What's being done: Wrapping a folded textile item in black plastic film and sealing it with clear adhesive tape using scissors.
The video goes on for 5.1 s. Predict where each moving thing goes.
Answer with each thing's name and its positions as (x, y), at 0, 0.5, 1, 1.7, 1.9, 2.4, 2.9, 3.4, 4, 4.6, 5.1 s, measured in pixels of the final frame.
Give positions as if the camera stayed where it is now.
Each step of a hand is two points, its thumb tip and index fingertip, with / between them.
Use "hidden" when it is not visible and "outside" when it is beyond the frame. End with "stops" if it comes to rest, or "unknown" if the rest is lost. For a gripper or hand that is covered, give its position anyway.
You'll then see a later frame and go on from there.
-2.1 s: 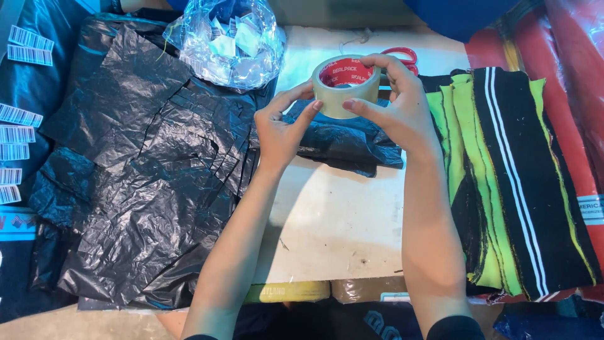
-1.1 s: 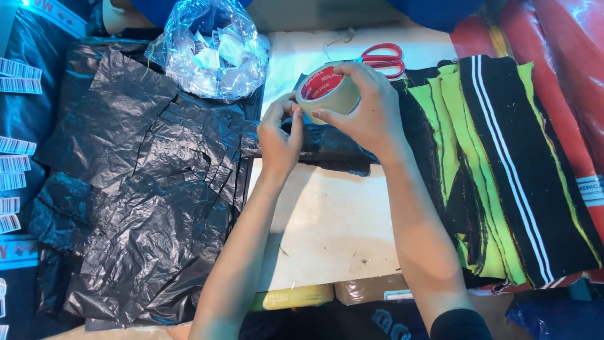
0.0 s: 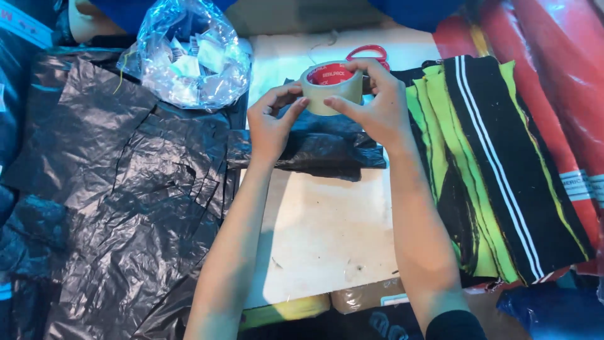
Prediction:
clear tape roll: (331, 88) (322, 88) (318, 96) (314, 104) (314, 106) (319, 108) (331, 106) (322, 100) (323, 97) (300, 87) (282, 74)
red-handled scissors: (369, 58) (369, 58) (369, 58) (369, 58) (369, 58) (369, 58) (369, 58) (369, 58) (369, 58) (351, 67) (351, 97)
left hand: (304, 100)/(300, 86) (293, 101)/(294, 94) (276, 101)/(280, 104) (264, 107)/(279, 103) (281, 111)/(281, 106) (292, 119)/(291, 118) (288, 118)/(288, 120) (278, 117)/(277, 121) (277, 116)/(278, 113) (264, 104)/(270, 101) (255, 90)/(258, 91)
right hand: (328, 96)/(346, 65) (313, 103)/(338, 61) (317, 102)/(332, 77) (319, 103)/(327, 82) (318, 104)/(327, 83) (326, 111)/(329, 78) (366, 88)/(343, 75) (357, 73)/(335, 76) (353, 72)/(339, 82) (365, 76)/(362, 53) (356, 94)/(352, 87)

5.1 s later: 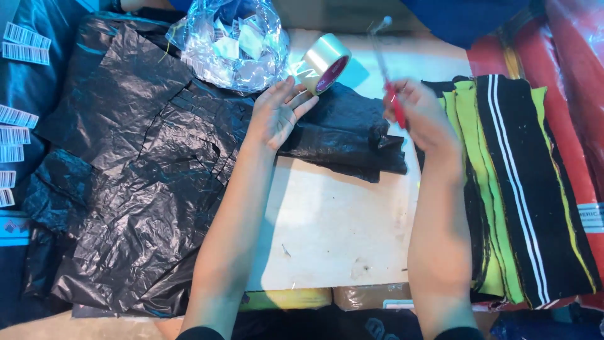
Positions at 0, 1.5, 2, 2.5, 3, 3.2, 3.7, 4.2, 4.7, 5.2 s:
clear tape roll: (323, 64) (349, 61) (357, 55) stops
red-handled scissors: (392, 94) (367, 102) (407, 83) (413, 86) stops
black plastic-wrapped bundle: (331, 148) (331, 148) (331, 148) (321, 147) (320, 150) (320, 153) (355, 66) (323, 104) (323, 102) (329, 102)
strip of clear tape: hidden hidden (306, 80) (307, 89) (314, 92) (305, 88) (273, 93) (272, 89) (275, 89) (286, 88)
left hand: (292, 77)/(292, 79) (296, 71)/(297, 74) (293, 79)/(309, 82) (305, 89)/(319, 93) (310, 91)/(323, 94) (304, 88)/(317, 91) (269, 94)/(322, 90) (268, 94)/(319, 90) (269, 94)/(316, 87) (279, 91)/(321, 84)
right hand: (389, 95)/(386, 88) (361, 86)/(352, 108) (400, 92)/(414, 82) (329, 136)/(329, 120) (317, 155)/(329, 135) (317, 158)/(328, 134) (360, 101)/(375, 90) (332, 106)/(331, 105) (331, 109)/(343, 88) (322, 107)/(347, 82)

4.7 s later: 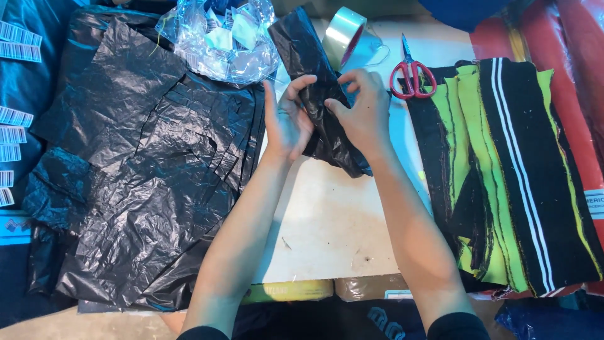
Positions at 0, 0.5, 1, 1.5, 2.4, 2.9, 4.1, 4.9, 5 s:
black plastic-wrapped bundle: (320, 93) (326, 92) (332, 97) (331, 95) (339, 109) stops
strip of clear tape: (271, 80) (281, 79) (321, 92) (306, 86) (326, 101) (329, 99) (335, 97) (337, 109) (339, 108)
left hand: (265, 86)/(313, 77) (274, 82)/(318, 74) (323, 91)/(338, 82) (302, 89)/(325, 81) (322, 99)/(339, 92) (324, 95)/(331, 86) (326, 108)/(344, 92) (333, 104)/(345, 88) (335, 106)/(347, 86)
right hand: (329, 99)/(340, 78) (320, 98)/(345, 71) (324, 99)/(347, 83) (344, 84)/(357, 67) (346, 83)/(328, 95) (342, 86)/(333, 81) (335, 97)/(342, 54) (343, 105)/(340, 97) (344, 104)/(343, 95)

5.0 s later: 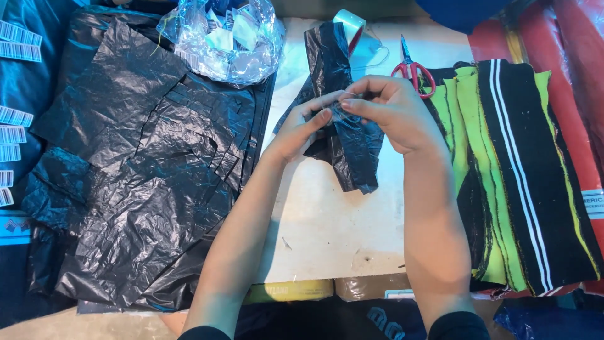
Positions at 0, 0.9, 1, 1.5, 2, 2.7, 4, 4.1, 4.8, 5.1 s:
black plastic-wrapped bundle: (340, 111) (336, 107) (337, 106) (337, 107) (334, 105) (332, 104) (333, 99) (333, 99) (330, 98) (327, 97)
strip of clear tape: (339, 109) (374, 73) (356, 74) (354, 85) (338, 99) (327, 108) hidden hidden hidden hidden
left hand: (334, 106)/(346, 87) (340, 123)/(339, 91) (340, 123)/(339, 91) (337, 127)/(339, 90) (340, 128)/(336, 90) (337, 128)/(334, 90) (320, 103)/(300, 70) (316, 99)/(299, 69) stops
right hand: (343, 105)/(342, 95) (361, 72)/(362, 70) (360, 76)/(358, 70) (375, 64)/(364, 92) (337, 107)/(343, 85) (325, 113)/(329, 85) (328, 105)/(353, 72) (325, 107)/(353, 73) (320, 107)/(347, 75) (327, 106)/(341, 81)

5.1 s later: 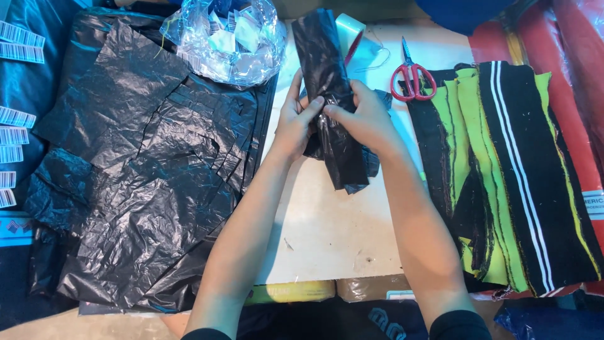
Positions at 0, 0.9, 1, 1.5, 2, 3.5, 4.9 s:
black plastic-wrapped bundle: (331, 98) (331, 98) (333, 98) (344, 97) (342, 104) (336, 86) (328, 104)
left hand: (319, 98)/(303, 70) (316, 97)/(299, 71) (319, 98)/(303, 71) (334, 114)/(321, 68) (337, 113)/(326, 77) (291, 92)/(283, 87) (308, 112)/(320, 78)
right hand: (331, 107)/(345, 82) (330, 103)/(331, 76) (338, 103)/(337, 77) (350, 102)/(345, 71) (355, 94)/(350, 82) (366, 78)/(370, 71) (345, 102)/(339, 80)

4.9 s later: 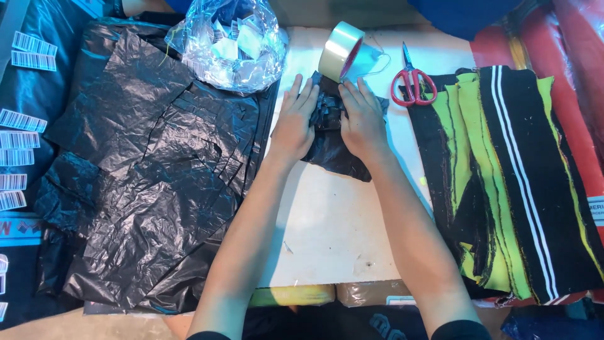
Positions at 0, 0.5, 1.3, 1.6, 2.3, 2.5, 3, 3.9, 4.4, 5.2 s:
left hand: (307, 118)/(319, 84) (327, 100)/(337, 73) (317, 103)/(292, 82) (317, 108)/(292, 82) (324, 127)/(291, 85) (316, 131)/(292, 86) (309, 131)/(291, 87) (310, 133)/(290, 88) (317, 107)/(288, 85) (303, 102)/(286, 85)
right hand: (344, 107)/(338, 86) (344, 88)/(349, 60) (333, 105)/(359, 80) (328, 113)/(360, 80) (327, 127)/(358, 83) (331, 125)/(359, 84) (334, 125)/(358, 86) (326, 124)/(360, 87) (332, 103)/(360, 86) (345, 96)/(361, 87)

